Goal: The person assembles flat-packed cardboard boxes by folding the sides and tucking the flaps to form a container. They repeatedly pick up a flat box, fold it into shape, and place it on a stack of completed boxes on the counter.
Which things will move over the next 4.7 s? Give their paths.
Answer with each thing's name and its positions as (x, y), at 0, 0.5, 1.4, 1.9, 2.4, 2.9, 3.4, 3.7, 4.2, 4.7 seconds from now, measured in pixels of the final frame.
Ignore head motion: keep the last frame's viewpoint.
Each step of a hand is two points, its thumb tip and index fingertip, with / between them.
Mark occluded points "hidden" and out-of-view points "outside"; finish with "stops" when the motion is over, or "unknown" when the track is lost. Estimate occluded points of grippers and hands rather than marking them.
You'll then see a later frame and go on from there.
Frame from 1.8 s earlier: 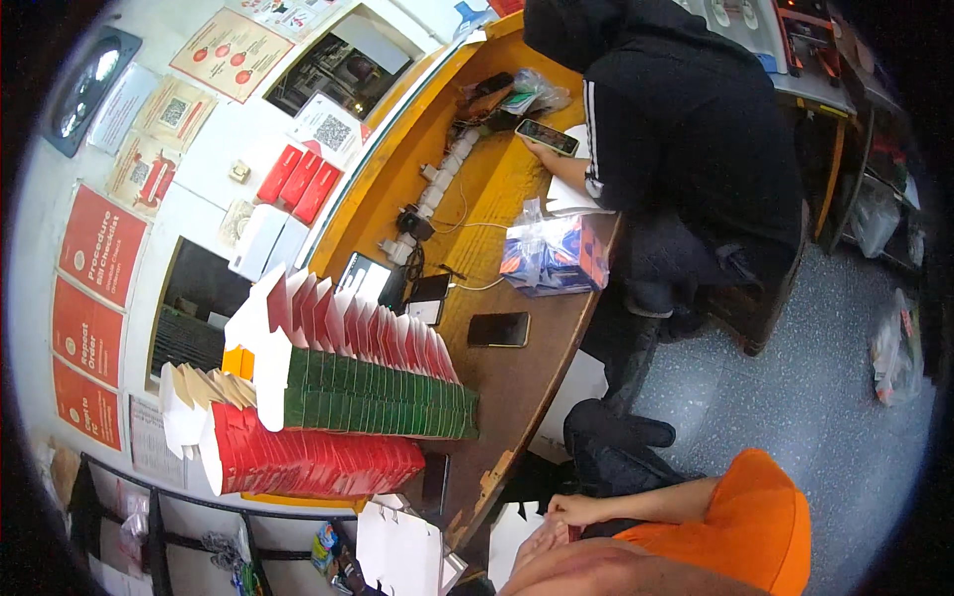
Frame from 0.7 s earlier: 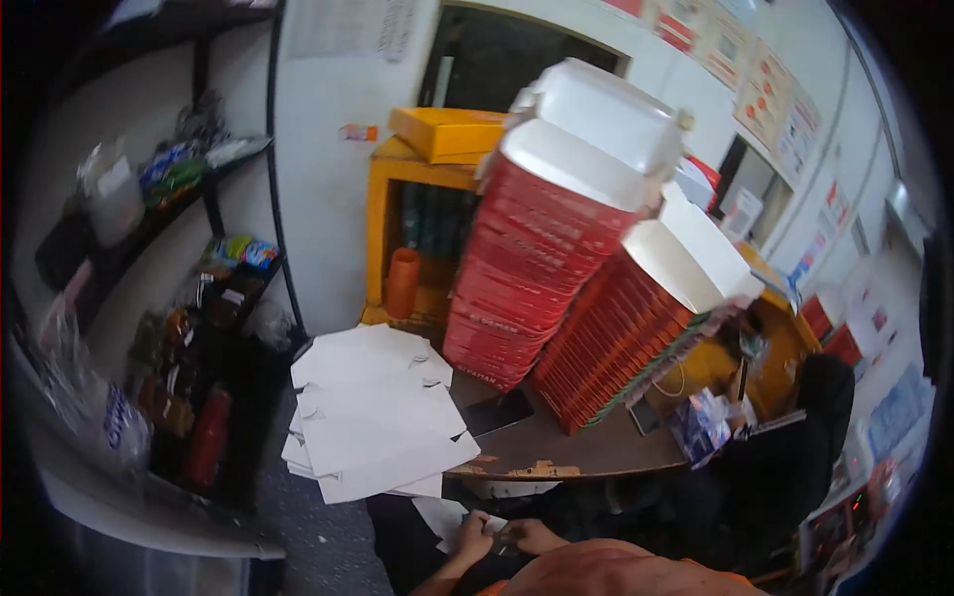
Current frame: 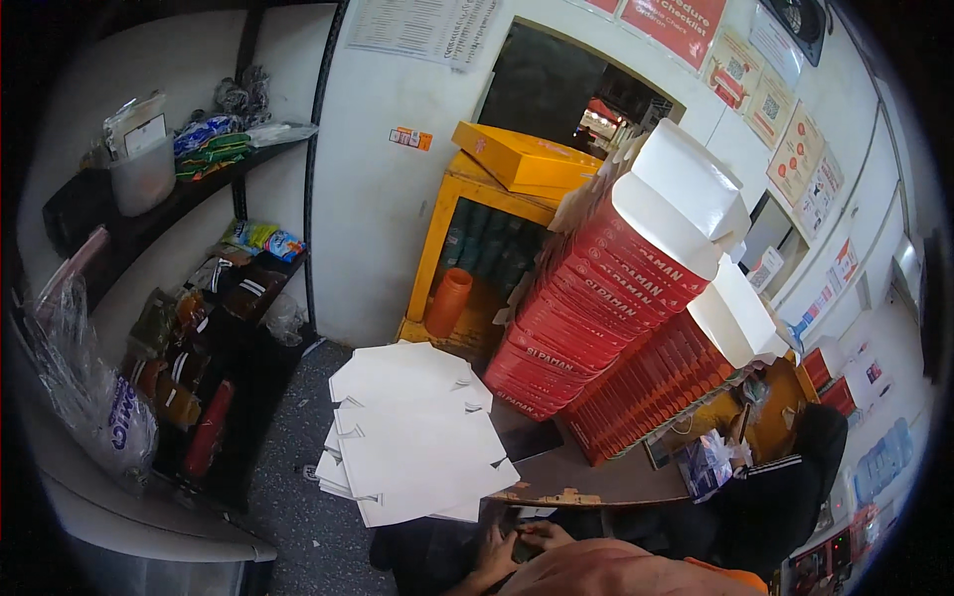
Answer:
red and green cardboard box: (522, 532) (519, 530) (501, 530) (527, 538) (525, 551) (521, 560) (525, 572) (527, 567) (586, 554) (778, 330)
left hand: (529, 562)/(516, 535) (524, 562)/(523, 542) (488, 539)/(469, 518) (522, 572)/(505, 575) (518, 559)/(502, 577) (494, 541)/(485, 542) (516, 559)/(503, 545) (497, 543)/(494, 548) (517, 528)/(533, 539) (660, 483)/(656, 431)
right hand: (525, 533)/(520, 528) (527, 527)/(523, 522) (529, 528)/(519, 535) (550, 535)/(547, 537) (524, 563)/(517, 553) (562, 563)/(546, 551) (540, 562)/(544, 542) (557, 555)/(559, 527) (638, 581)/(637, 521) (779, 389)/(816, 354)

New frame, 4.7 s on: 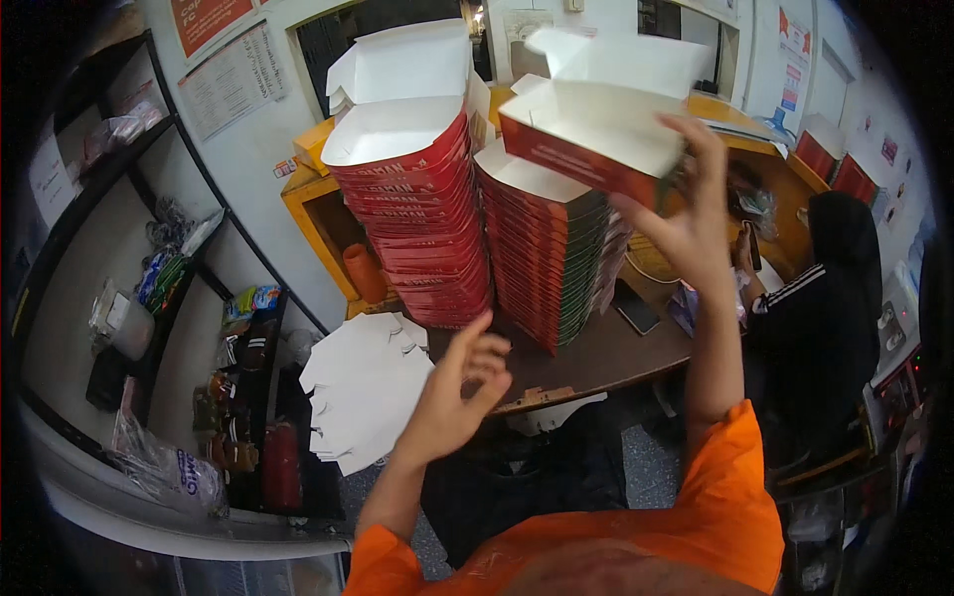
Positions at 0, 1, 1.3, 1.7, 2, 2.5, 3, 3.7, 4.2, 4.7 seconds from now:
red and green cardboard box: (596, 127) (553, 137) (559, 140) stops
red and green cardboard box: (364, 387) (364, 387) (364, 387) (381, 381) (378, 386) (369, 391) (459, 497) (474, 483) (485, 476) (510, 460)
left hand: (502, 375)/(483, 318) (575, 193)/(570, 159) (588, 188)/(610, 149) (405, 452)/(385, 402) (387, 442)/(378, 419) (394, 471)/(392, 471) (491, 464)/(499, 478) (526, 467)/(528, 470) (536, 466)/(540, 469) (507, 478)/(504, 474)
right hand: (622, 202)/(661, 124) (591, 213)/(591, 199) (593, 211)/(596, 190) (540, 430)/(541, 430) (486, 493)/(481, 489) (490, 485)/(483, 460) (524, 491)/(503, 475) (548, 472)/(549, 465) (540, 468)/(546, 468) (544, 437)/(538, 446)

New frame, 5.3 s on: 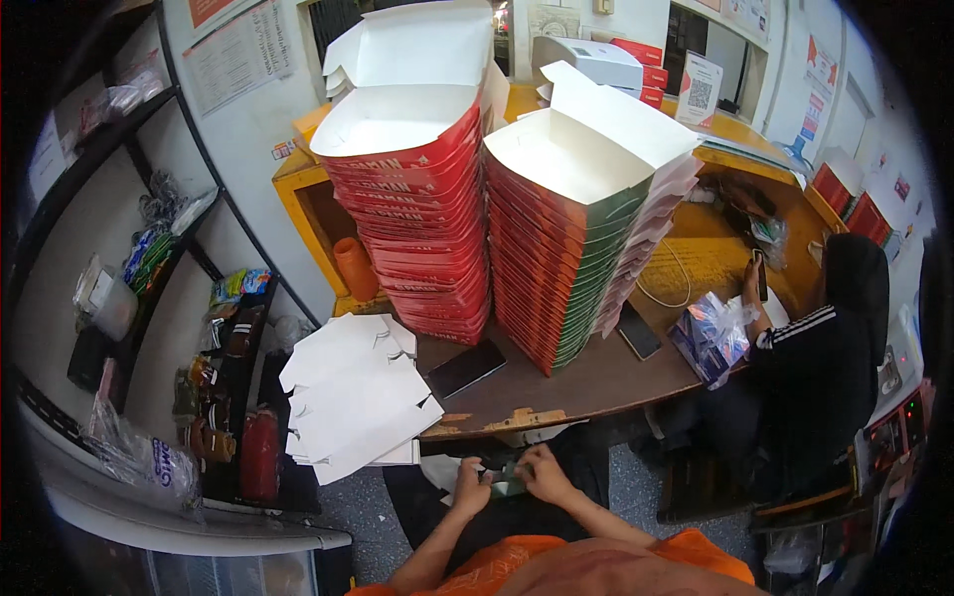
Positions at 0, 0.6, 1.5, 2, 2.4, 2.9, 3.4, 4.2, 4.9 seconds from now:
red and green cardboard box: (489, 478) (514, 470) (515, 459) (517, 464) (515, 479) (519, 480) (505, 470) (508, 500) (478, 497)
left hand: (490, 474)/(479, 461) (534, 488)/(511, 457) (515, 487)/(485, 462) (531, 513)/(520, 509) (511, 490)/(501, 508) (510, 489)/(501, 508) (501, 479)/(499, 489) (476, 484)/(477, 488) (431, 475)/(454, 489)
right hand: (515, 474)/(517, 468) (526, 465)/(521, 464) (534, 467)/(532, 463) (554, 468)/(558, 460) (539, 456)/(525, 462) (517, 485)/(513, 474) (531, 486)/(518, 474) (529, 488)/(534, 473) (512, 531)/(494, 465)

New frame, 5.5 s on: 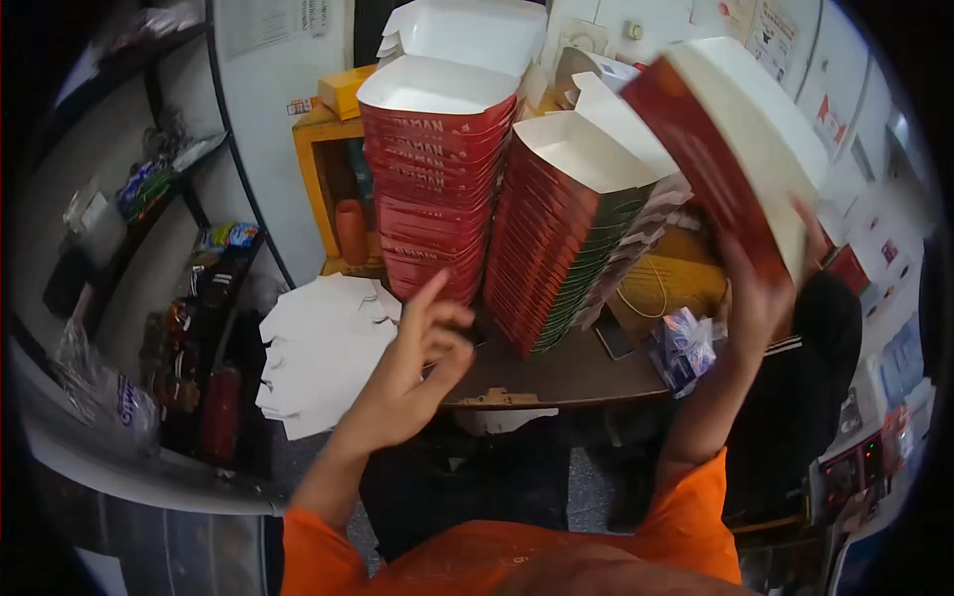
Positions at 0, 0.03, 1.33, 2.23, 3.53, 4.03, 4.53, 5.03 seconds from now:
red and green cardboard box: (723, 149) (704, 142) (608, 137) stops
red and green cardboard box: (324, 352) (324, 352) (324, 352) (271, 287) (408, 450) (428, 469) (423, 469) (450, 445)
left hand: (456, 356)/(436, 288) (487, 340)/(461, 263) (577, 232)/(589, 201) (266, 314)/(260, 318) (461, 477)/(465, 479) (437, 473)/(433, 479) (437, 463)/(431, 456) (498, 488)/(474, 452)
right hand: (713, 246)/(773, 207) (700, 222)/(751, 177) (631, 274)/(641, 255) (525, 453)/(522, 449) (465, 475)/(467, 474) (482, 458)/(474, 460) (469, 468)/(473, 462) (492, 449)/(491, 446)

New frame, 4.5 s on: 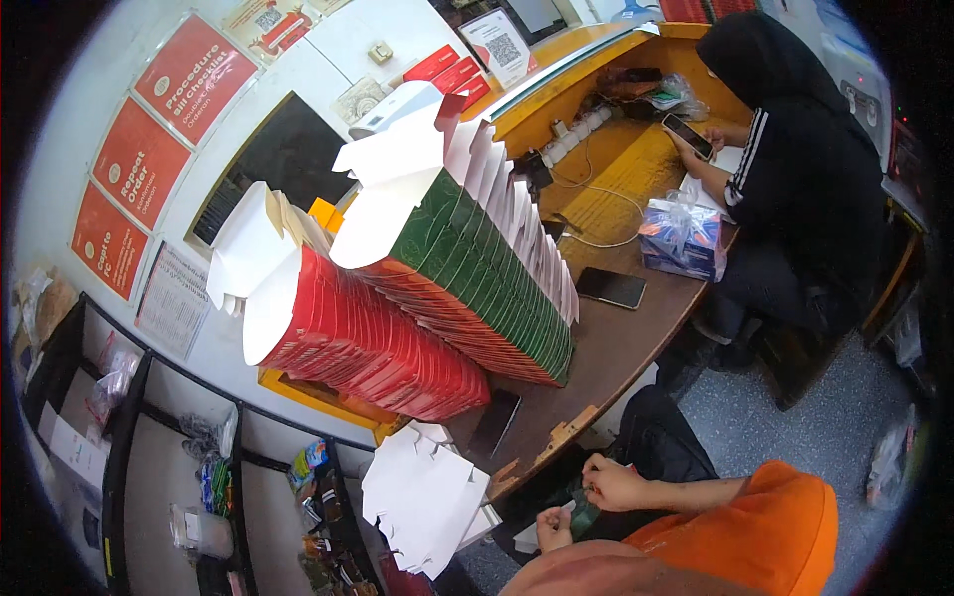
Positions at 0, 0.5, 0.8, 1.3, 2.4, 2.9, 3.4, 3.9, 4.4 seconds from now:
red and green cardboard box: (568, 520) (569, 490) (573, 494) (595, 482) (572, 490) (560, 480) (593, 473) (586, 491) (589, 492)
left hand: (569, 511)/(561, 509) (619, 502)/(576, 491) (615, 501)/(572, 487) (617, 503)/(594, 481) (585, 509)/(550, 497) (536, 497)/(527, 489) (588, 514)/(586, 515) (581, 505)/(576, 524) (569, 493)/(584, 503)
right hand: (586, 503)/(589, 493) (594, 473)/(594, 469) (589, 485)/(586, 482) (565, 469)/(575, 473) (713, 309)/(742, 274) (648, 410)/(653, 414) (611, 459)/(610, 454) (597, 496)/(586, 487) (599, 491)/(587, 482)

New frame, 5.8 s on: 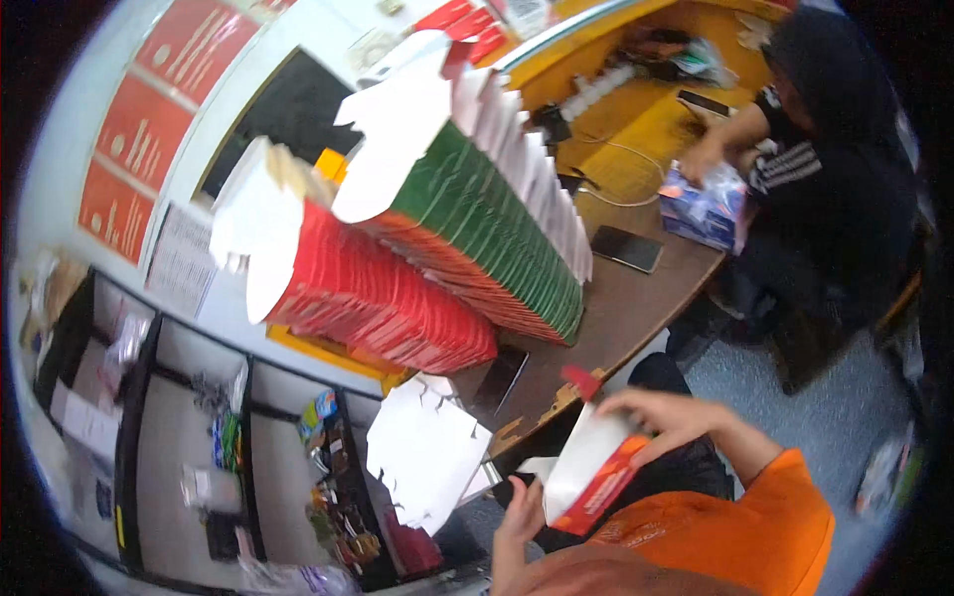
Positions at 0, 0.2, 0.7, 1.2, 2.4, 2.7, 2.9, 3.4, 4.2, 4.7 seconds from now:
red and green cardboard box: (590, 466) (581, 305) (373, 139) (391, 135) (375, 146) stops
red and green cardboard box: (425, 451) (425, 451) (425, 451) (425, 451) (418, 453) (493, 495) (541, 501) (553, 493) (548, 493) (562, 482)
left hand: (517, 476)/(557, 471) (525, 526)/(544, 471) (383, 195)/(354, 193) (399, 179)/(383, 155) (392, 456)/(388, 454) (519, 488)/(527, 493) (554, 490)/(579, 501) (563, 484)/(569, 480) (586, 526)/(591, 495) (568, 486)/(574, 488)
right hand: (640, 470)/(599, 405) (665, 347)/(653, 230) (382, 204)/(344, 122) (425, 194)/(419, 181) (593, 458)/(591, 456) (561, 508)/(548, 485) (588, 503)/(573, 482) (602, 470)/(605, 459) (592, 449)/(600, 455) (595, 462)/(596, 458)

